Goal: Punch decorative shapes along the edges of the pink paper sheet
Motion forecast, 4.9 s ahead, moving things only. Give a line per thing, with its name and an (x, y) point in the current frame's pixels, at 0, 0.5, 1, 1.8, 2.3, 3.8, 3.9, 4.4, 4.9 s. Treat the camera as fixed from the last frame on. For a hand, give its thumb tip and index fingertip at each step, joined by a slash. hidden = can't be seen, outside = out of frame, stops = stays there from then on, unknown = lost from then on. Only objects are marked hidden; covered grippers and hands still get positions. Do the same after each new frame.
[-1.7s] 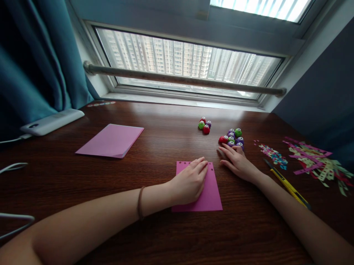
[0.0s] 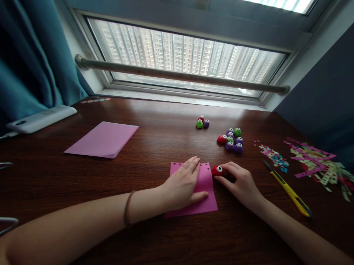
red craft punch: (217, 172) (217, 172) (214, 174) (208, 174) (209, 174) (209, 180) (210, 180) (211, 179) (208, 175)
right hand: (218, 177)/(218, 172) (217, 178)/(217, 173) (216, 181)/(215, 172) (215, 178)/(209, 168) (214, 181)/(209, 166) (214, 185)/(210, 179) (214, 186)/(210, 178) (216, 185)/(210, 179) (215, 184)/(208, 170)

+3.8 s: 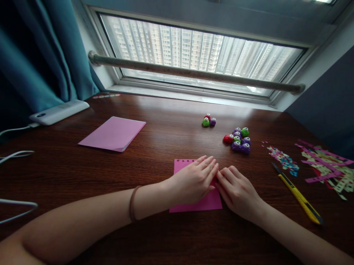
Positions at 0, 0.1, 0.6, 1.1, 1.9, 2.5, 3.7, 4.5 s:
red craft punch: (215, 179) (215, 179) (216, 177) (214, 174) (215, 173) (215, 173) (227, 161) (219, 186)
left hand: (217, 187)/(220, 167) (217, 187)/(220, 167) (216, 189)/(219, 168) (213, 183)/(217, 161) (210, 184)/(211, 163) (210, 185)/(211, 164) (211, 184)/(212, 163) (210, 188)/(215, 186)
right hand: (219, 184)/(215, 177) (219, 184)/(215, 177) (221, 184)/(215, 177) (220, 183)/(213, 168) (219, 178)/(214, 170) (220, 177)/(214, 169) (231, 163)/(223, 159) (222, 187)/(216, 191)

